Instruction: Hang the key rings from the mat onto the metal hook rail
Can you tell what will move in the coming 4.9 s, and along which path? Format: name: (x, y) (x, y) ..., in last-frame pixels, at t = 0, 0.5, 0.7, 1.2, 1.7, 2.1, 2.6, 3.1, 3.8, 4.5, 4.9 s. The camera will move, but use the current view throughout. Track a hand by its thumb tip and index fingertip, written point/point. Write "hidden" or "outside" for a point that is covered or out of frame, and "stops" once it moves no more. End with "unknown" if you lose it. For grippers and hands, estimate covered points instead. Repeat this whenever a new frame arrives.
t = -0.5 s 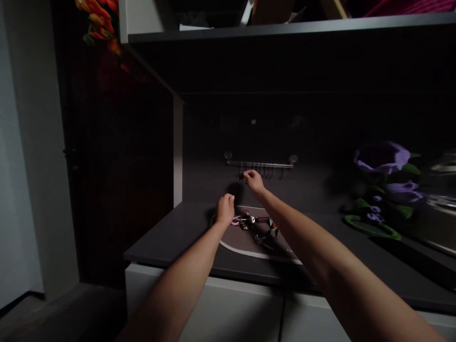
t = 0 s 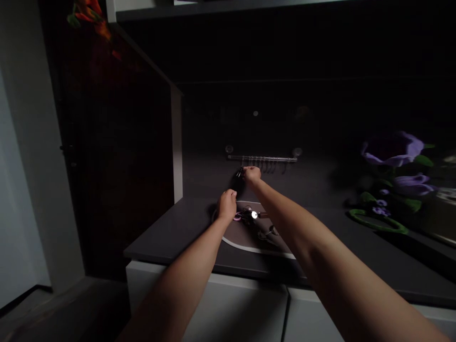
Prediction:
key ring with dark round-headed key: hidden hidden (250, 215) (250, 215) (250, 215) (249, 215) (247, 207) (246, 202) (248, 201) (252, 204) (254, 191)
left hand: (234, 192)/(238, 197) (236, 194)/(239, 197) (240, 196)/(243, 199) (245, 211)/(248, 211) (246, 217)/(249, 217) (246, 211)/(247, 214) (244, 204)/(244, 206) (244, 198)/(243, 199) (246, 198)/(244, 198) (248, 205)/(248, 206) (245, 205)/(247, 208)
right hand: (242, 166)/(241, 168) (248, 170)/(246, 172) (252, 177)/(250, 178) (254, 209)/(252, 209) (252, 210)/(251, 211) (252, 209)/(250, 210) (254, 206)/(251, 205) (251, 205)/(249, 206) (254, 202)/(252, 204) (256, 198)/(255, 199) (255, 185)/(255, 188)

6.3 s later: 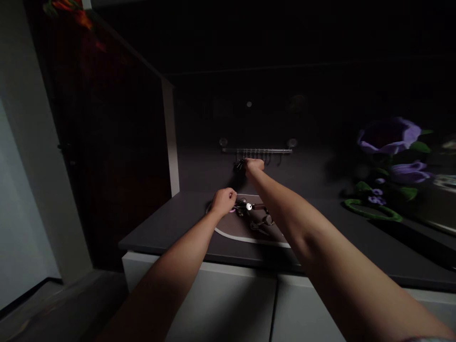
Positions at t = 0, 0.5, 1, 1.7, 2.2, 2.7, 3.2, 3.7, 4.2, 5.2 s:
key ring with small silver keys: hidden hidden (247, 208) (247, 208) (243, 207) (241, 204) (241, 199) (240, 197) (243, 198) (245, 198)
left hand: (234, 194)/(237, 196) (234, 193)/(237, 196) (236, 195)/(238, 197) (238, 209)/(239, 208) (237, 204)/(239, 205) (235, 196)/(236, 199) (236, 191)/(236, 193) (234, 191)/(235, 192) (236, 194)/(237, 195) (241, 194)/(241, 195)

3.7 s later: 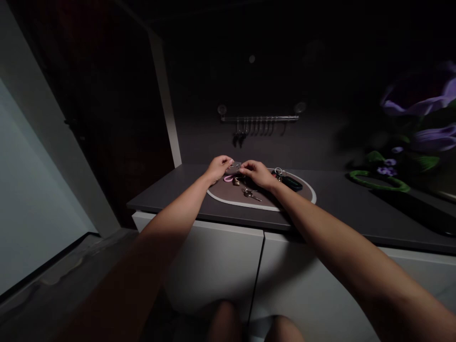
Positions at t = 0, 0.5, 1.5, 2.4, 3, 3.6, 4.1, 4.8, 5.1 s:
key ring with small silver keys: (237, 165) (239, 166) (241, 166) (245, 142) (245, 135) stops
left hand: (232, 161)/(234, 163) (234, 164)/(236, 166) (239, 164)/(239, 165) (234, 160)/(235, 165) (234, 161)/(235, 167) (233, 162)/(235, 167) (234, 164)/(236, 167) (240, 170)/(241, 172) (242, 174)/(241, 175)
right hand: (239, 170)/(240, 169) (244, 165)/(244, 165) (242, 164)/(243, 163) (245, 141)/(249, 143) (248, 128)/(249, 128) (248, 135)/(249, 134) (250, 137)/(252, 133) (251, 165)/(249, 163) (251, 170)/(248, 168)

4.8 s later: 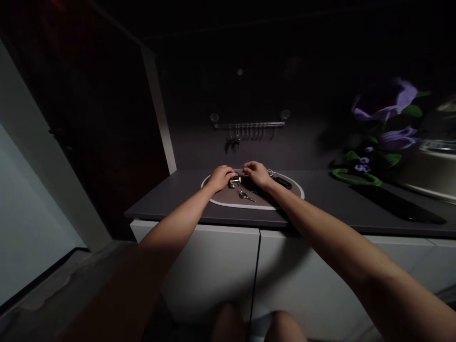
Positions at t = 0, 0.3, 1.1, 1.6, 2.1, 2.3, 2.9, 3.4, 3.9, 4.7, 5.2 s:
key ring with brown strap: (234, 181) (234, 181) (233, 181) (233, 177) (233, 175) (233, 174) (234, 172) (237, 175) (244, 173) (249, 155) (245, 146)
left hand: (234, 173)/(235, 176) (236, 177)/(236, 178) (232, 176)/(231, 178) (227, 169)/(228, 172) (225, 162)/(226, 166) (226, 161)/(226, 164) (222, 157)/(224, 161) (222, 158)/(224, 166) (233, 166)/(232, 173) (231, 166)/(232, 170) (229, 165)/(230, 170)
right hand: (244, 168)/(243, 166) (244, 173)/(241, 171) (245, 172)/(242, 170) (245, 171)/(242, 169) (241, 170)/(238, 169) (239, 170)/(236, 167) (238, 165)/(238, 165) (240, 162)/(240, 162) (245, 159)/(246, 158) (247, 142)/(248, 145) (246, 132)/(245, 134)

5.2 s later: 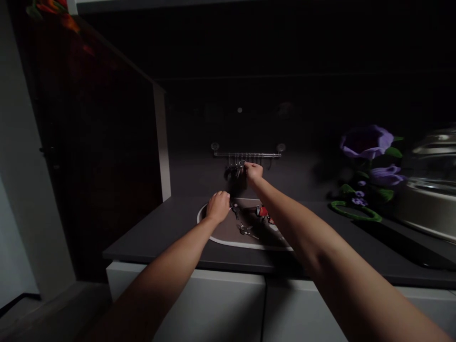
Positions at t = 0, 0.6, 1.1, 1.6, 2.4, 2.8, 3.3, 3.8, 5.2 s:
key ring with pink loop: (233, 208) (233, 208) (233, 208) (233, 208) (233, 208) (242, 218) (242, 214) (243, 213) (244, 208)
left hand: (228, 194)/(228, 199) (226, 194)/(227, 199) (226, 194)/(227, 199) (226, 196)/(227, 200) (231, 210)/(229, 207) (229, 206)/(227, 208) (227, 200)/(227, 203) (228, 195)/(229, 197) (226, 193)/(229, 194)
right hand: (244, 161)/(243, 163) (243, 164)/(242, 166) (243, 168)/(244, 168) (245, 176)/(246, 173) (241, 203)/(238, 201) (241, 203)/(237, 202) (240, 201)/(237, 200) (235, 201)/(235, 199) (242, 191)/(240, 193)

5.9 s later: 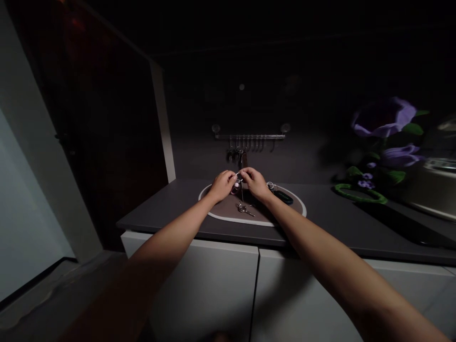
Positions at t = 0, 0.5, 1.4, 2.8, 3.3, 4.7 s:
key ring with pink loop: (237, 181) (234, 185) (245, 157) (246, 160) stops
left hand: (236, 176)/(237, 178) (233, 173)/(235, 177) (230, 179)/(232, 183) (230, 180)/(231, 183) (230, 181)/(232, 184) (241, 203)/(239, 201)
right hand: (241, 172)/(239, 174) (239, 174)/(240, 176) (251, 146)/(249, 149) (250, 152)/(250, 152) (250, 156)/(250, 152) (249, 193)/(246, 193)

